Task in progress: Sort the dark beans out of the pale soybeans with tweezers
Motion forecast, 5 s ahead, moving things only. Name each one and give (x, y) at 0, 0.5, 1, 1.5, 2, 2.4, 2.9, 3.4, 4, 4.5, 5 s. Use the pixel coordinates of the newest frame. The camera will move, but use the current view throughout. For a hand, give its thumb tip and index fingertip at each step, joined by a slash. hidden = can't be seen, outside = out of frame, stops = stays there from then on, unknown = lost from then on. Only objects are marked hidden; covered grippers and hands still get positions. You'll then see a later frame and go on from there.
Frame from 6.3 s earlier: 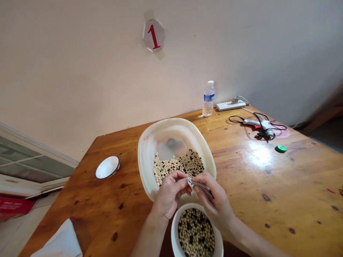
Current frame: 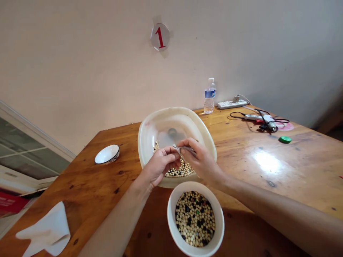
left hand: (182, 156)/(178, 156) (176, 169)/(180, 173) (179, 164)/(180, 166) (184, 151)/(182, 154) (175, 173)/(179, 177) (176, 173)/(178, 177) (180, 151)/(178, 153) (180, 176)/(180, 180) (174, 167)/(176, 172) (182, 153)/(181, 154) (184, 161)/(179, 167)

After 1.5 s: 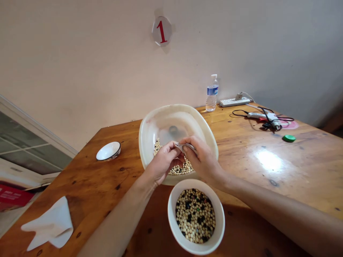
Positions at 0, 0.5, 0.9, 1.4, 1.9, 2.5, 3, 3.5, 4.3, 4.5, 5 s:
left hand: (185, 149)/(183, 152) (176, 171)/(180, 175) (177, 171)/(179, 175) (181, 148)/(179, 151) (181, 174)/(181, 178) (175, 165)/(176, 170) (184, 151)/(182, 152) (185, 158)/(180, 164) (177, 169)/(178, 174) stops

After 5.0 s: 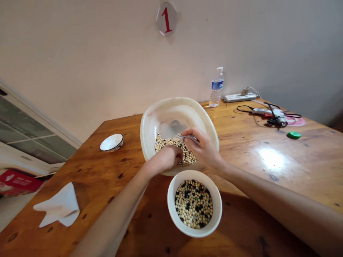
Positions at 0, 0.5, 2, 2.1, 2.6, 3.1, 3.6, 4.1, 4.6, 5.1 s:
left hand: (177, 160)/(180, 164) (171, 155)/(176, 159) (171, 154)/(175, 158) (170, 155)/(174, 159) (180, 143)/(178, 145) (184, 148)/(182, 151) (164, 150)/(167, 153) (173, 152)/(175, 155) (181, 142)/(182, 145) (173, 157)/(176, 161)

